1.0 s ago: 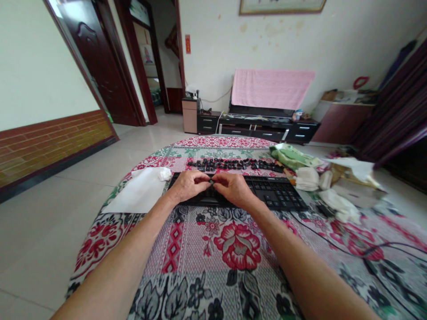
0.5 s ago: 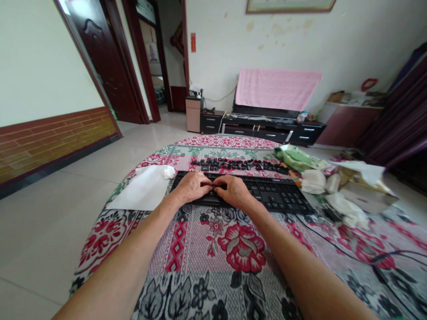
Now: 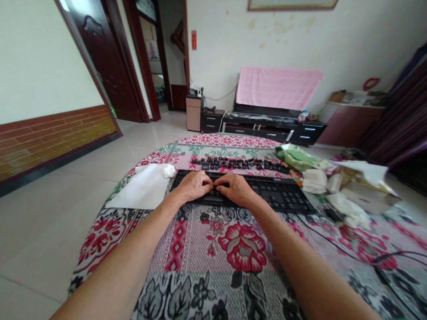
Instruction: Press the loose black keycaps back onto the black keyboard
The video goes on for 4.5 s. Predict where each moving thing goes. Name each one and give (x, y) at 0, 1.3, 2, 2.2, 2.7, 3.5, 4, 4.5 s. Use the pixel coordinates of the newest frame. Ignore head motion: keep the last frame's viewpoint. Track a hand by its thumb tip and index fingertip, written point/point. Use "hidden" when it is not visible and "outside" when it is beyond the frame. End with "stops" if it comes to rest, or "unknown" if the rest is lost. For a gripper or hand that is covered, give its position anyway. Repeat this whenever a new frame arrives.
small black keycap: hidden hidden (204, 169) (210, 176) (214, 185) stops
left hand: (211, 187)/(212, 187) (213, 180)/(215, 175) (204, 170)/(205, 167) (208, 177)/(209, 176) (214, 184)/(212, 187) stops

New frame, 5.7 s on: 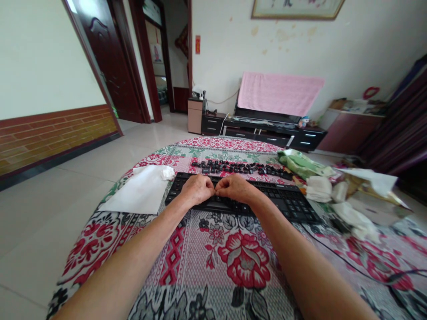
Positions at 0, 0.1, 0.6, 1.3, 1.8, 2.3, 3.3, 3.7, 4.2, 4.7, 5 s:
small black keycap: hidden hidden (218, 169) (210, 188) (209, 188) (209, 190) (209, 189) hidden hidden hidden hidden
small black keycap: hidden hidden hidden hidden hidden hidden hidden hidden (213, 170) (202, 183) (202, 188)
left hand: (213, 190)/(212, 191) (213, 189)/(212, 190) (200, 171)/(201, 172) (201, 176)/(201, 177) (205, 185)/(205, 186) (210, 189)/(206, 191) (207, 189)/(207, 190) (205, 184)/(205, 185) (199, 171)/(198, 173) (199, 181)/(196, 184) (201, 187)/(200, 188)
right hand: (219, 192)/(217, 194) (220, 184)/(218, 186) (222, 171)/(216, 168) (214, 190)/(211, 190) (213, 194)/(211, 195) (214, 194)/(212, 195) (213, 190)/(212, 194) (218, 172)/(216, 173) (216, 170)/(215, 171) (206, 184)/(206, 189) (207, 188)/(207, 193)

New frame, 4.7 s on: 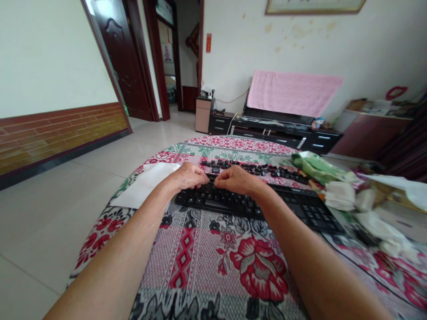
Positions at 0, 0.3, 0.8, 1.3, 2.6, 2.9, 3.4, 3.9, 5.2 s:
left hand: (210, 180)/(207, 184) (212, 186)/(211, 188) (214, 190)/(211, 190) (212, 191)/(211, 190) (215, 166)/(216, 164) (218, 169)/(217, 167) (217, 171)/(217, 170) (216, 169)/(218, 171) (193, 171)/(195, 173)
right hand: (218, 184)/(217, 189) (218, 188)/(218, 194) (218, 189)/(216, 192) (218, 187)/(217, 190) (237, 169)/(236, 173) (238, 168)/(238, 174) (238, 168)/(238, 175) (238, 170)/(237, 176) (238, 178)/(234, 176)

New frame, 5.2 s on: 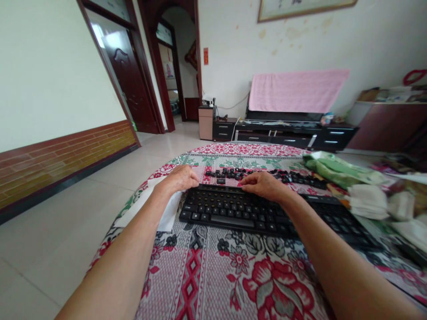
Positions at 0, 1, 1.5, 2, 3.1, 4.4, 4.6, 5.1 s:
right hand: (245, 188)/(240, 186) (255, 187)/(247, 187) (280, 195)/(264, 192) (285, 197)/(263, 195) (314, 192)/(298, 187) (324, 193)/(312, 187) (322, 192)/(310, 187) (326, 190)/(315, 187)

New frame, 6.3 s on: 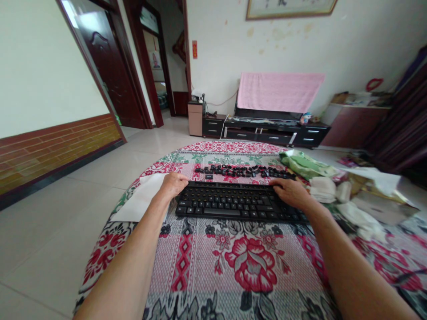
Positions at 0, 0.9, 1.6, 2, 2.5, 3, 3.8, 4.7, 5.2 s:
right hand: (276, 186)/(268, 185) (253, 187)/(250, 188) (242, 190)/(242, 189) (242, 192)/(241, 185) (245, 191)/(241, 187) stops

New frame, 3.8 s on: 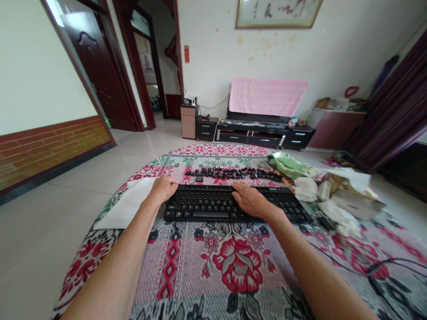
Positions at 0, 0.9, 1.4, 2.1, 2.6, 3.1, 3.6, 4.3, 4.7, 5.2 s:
wide black keycap: (199, 180) (199, 180) (199, 180) (199, 180) (201, 178) (201, 179) (181, 185) (175, 198) stops
left hand: (176, 185)/(179, 184) (176, 185)/(179, 184) (176, 185)/(178, 184) (185, 179)/(185, 179) (201, 181)/(201, 179) (200, 181)/(202, 180) (178, 187)/(182, 184) (172, 203)/(179, 200) stops

